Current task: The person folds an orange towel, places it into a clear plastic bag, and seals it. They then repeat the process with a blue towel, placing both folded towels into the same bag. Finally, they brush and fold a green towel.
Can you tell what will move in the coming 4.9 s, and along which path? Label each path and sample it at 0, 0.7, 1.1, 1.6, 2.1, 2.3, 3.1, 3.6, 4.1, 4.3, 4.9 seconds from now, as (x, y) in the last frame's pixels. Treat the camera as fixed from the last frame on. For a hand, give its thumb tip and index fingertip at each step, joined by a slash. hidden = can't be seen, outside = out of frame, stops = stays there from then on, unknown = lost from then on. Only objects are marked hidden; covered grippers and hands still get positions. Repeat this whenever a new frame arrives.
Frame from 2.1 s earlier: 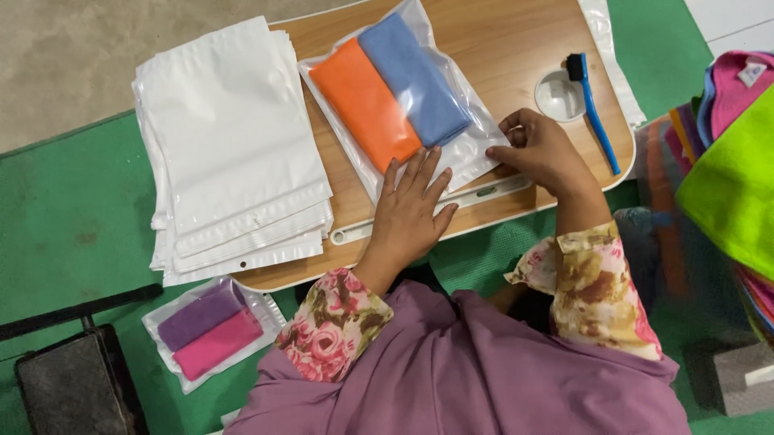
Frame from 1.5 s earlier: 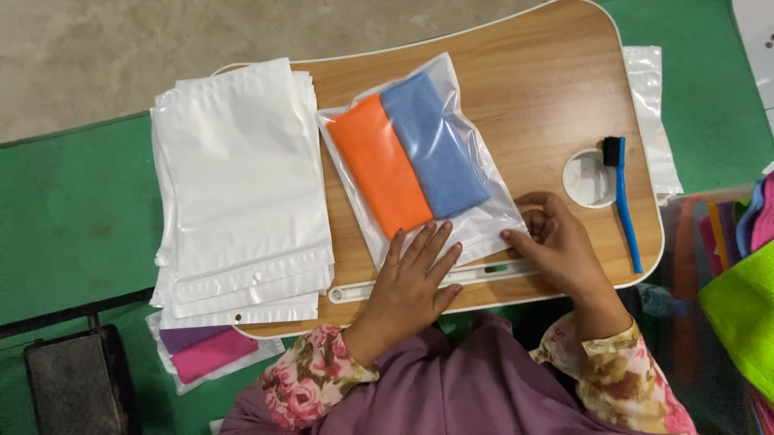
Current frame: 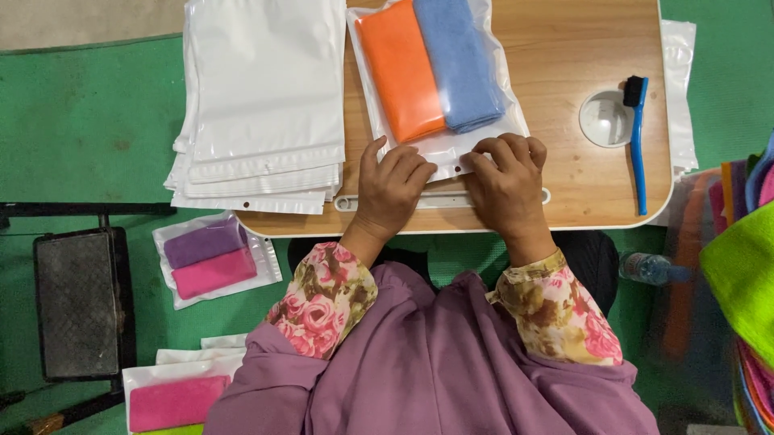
clear plastic bag with orange and blue towels: (438, 79) (437, 79) (438, 80) (438, 80) (438, 79) (438, 79) (451, 80) (459, 82) (457, 80) (465, 80) (460, 84)
left hand: (431, 163)/(432, 168) (432, 164)/(431, 166) (437, 168)/(432, 165) (436, 162)/(432, 164) (435, 164)/(430, 165) (432, 161)/(429, 164) (429, 161)/(425, 170) (434, 172)/(425, 175) (429, 173)/(421, 173) (451, 198)/(428, 147) (410, 134)/(394, 86)
right hand: (469, 161)/(464, 160) (466, 159)/(463, 158) (466, 157)/(466, 160) (455, 162)/(456, 157) (472, 157)/(465, 150) (480, 154)/(473, 155) (513, 157)/(502, 148) (529, 150)/(520, 142) (542, 141)/(537, 143) (573, 144)/(562, 123) (546, 137)/(558, 124)

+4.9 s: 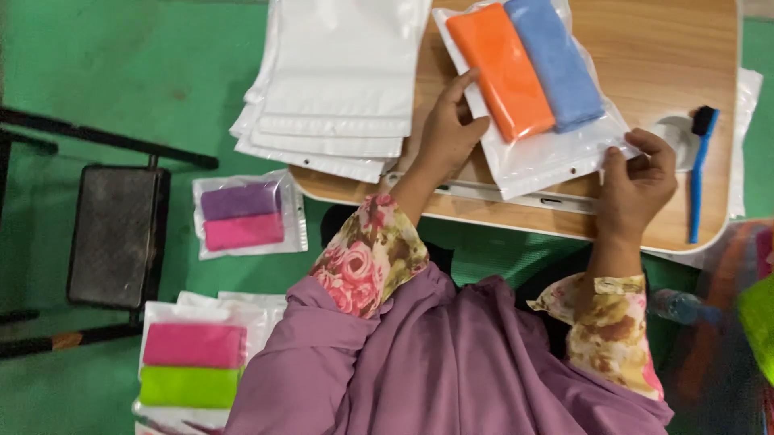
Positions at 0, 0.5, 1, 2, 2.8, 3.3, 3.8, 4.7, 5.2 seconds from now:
clear plastic bag with orange and blue towels: (533, 87) (310, 96) (196, 226) (250, 220) (251, 222) (281, 220) stops
lime green towel: (759, 332) (759, 332) (759, 332) (759, 332) (759, 332) (759, 332) (759, 332) outside outside
left hand: (484, 120)/(479, 71) (290, 191)/(237, 158) (233, 257)/(189, 260) (235, 239)/(229, 262) (220, 211)/(196, 219) (512, 118)/(525, 96) outside outside outside
right hand: (615, 150)/(632, 139) (438, 141)/(435, 142) (251, 211)/(241, 219) (280, 175)/(289, 167) (291, 266)/(272, 253) (574, 257)/(570, 225) outside outside outside

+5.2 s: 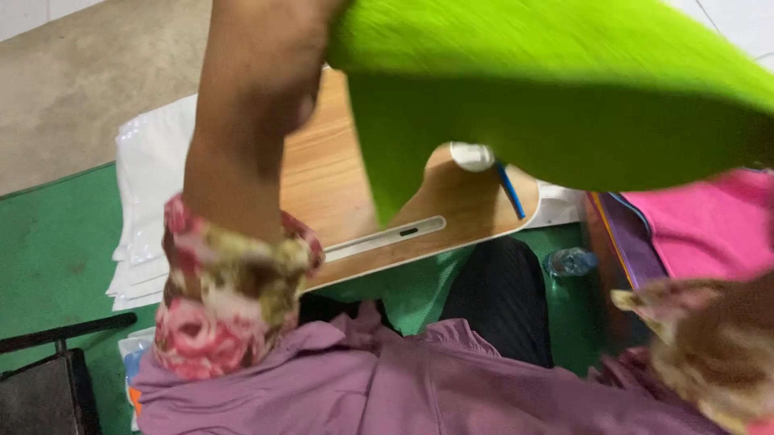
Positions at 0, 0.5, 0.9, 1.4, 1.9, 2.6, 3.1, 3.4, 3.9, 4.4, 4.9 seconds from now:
lime green towel: (532, 79) (356, 40) (380, 131) (376, 129) (376, 129) (389, 143) stops
blue brush with black bristles: (504, 181) (504, 181) (504, 181) (535, 144) (483, 119) (510, 163) (355, 231) (449, 190) (359, 245) (495, 198) (473, 222)
right hand: (709, 116)/(699, 78) outside/(531, 7) (478, 171)/(474, 161) (537, 163)/(537, 144) (480, 138)/(493, 112) (519, 192)/(514, 164) (381, 254)/(366, 238) (465, 223)/(455, 202) (393, 270)/(375, 255) (503, 239)/(494, 216) (495, 262)/(480, 241)

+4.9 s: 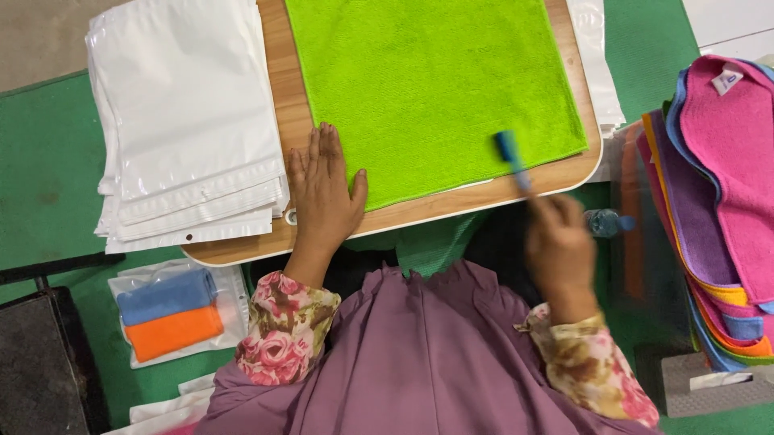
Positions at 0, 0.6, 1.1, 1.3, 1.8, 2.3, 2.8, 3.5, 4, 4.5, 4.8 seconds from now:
lime green towel: (435, 70) (435, 70) (435, 70) (435, 70) (435, 70) (432, 74) (436, 100) stops
blue brush with black bristles: (520, 176) (388, 177) (551, 96) (415, 125) (552, 80) (574, 100) (511, 107) (541, 80) (524, 68) (379, 106) (541, 35)
left hand: (361, 173)/(335, 129) (350, 172)/(330, 129) (350, 171)/(330, 126) (354, 153)/(333, 105) (363, 149)/(343, 108) (376, 158)/(352, 116) (376, 160)/(344, 117) (379, 147)/(342, 108) stops
right hand: (540, 223)/(528, 199) (418, 204)/(401, 188) (553, 147)/(550, 112) (454, 170)/(431, 142) (558, 124)/(552, 95) (576, 127)/(597, 97) (533, 163)/(523, 137) (551, 139)/(541, 101) (539, 112)/(526, 84) (421, 137)/(397, 112) (549, 84)/(540, 51)

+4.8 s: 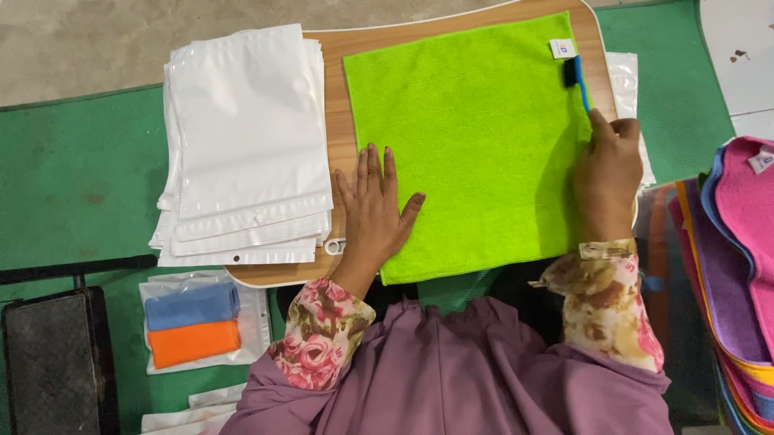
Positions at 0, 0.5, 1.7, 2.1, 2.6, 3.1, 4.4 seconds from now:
lime green towel: (479, 146) (479, 146) (479, 146) (479, 146) (485, 152) (476, 152) (457, 148)
blue brush with black bristles: (587, 104) (482, 91) (625, 123) (629, 145) (643, 169) stops
right hand: (590, 147)/(583, 116) (506, 134)/(491, 110) (624, 157)/(627, 126) (616, 167)/(626, 141) (564, 263)/(574, 229) (575, 255)/(571, 238) (566, 97)/(558, 89)

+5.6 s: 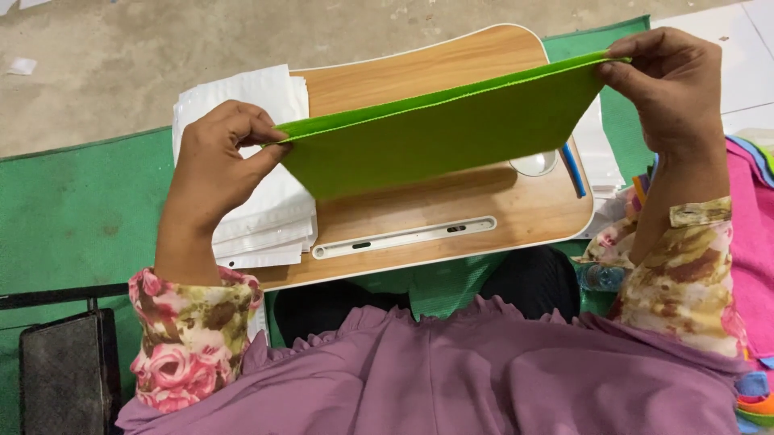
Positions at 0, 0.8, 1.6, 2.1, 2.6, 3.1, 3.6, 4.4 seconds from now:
lime green towel: (447, 130) (485, 168) (429, 150) stops
blue brush with black bristles: (568, 160) (568, 160) (568, 160) (546, 136) (462, 194) (432, 199) (510, 147) (407, 217)
left hand: (285, 146)/(283, 140) (326, 240)/(343, 236) (380, 215)/(383, 186) (411, 231)/(381, 190) (421, 241)/(382, 191) (421, 243)/(375, 189) (419, 244)/(378, 191) (413, 238)/(368, 191)
right hand: (597, 70)/(615, 55) (602, 60)/(614, 41) (525, 116)/(523, 100) (577, 174)/(574, 159) (513, 220)/(498, 203) (507, 193)/(476, 179) (586, 153)/(564, 132) (490, 196)/(468, 183)

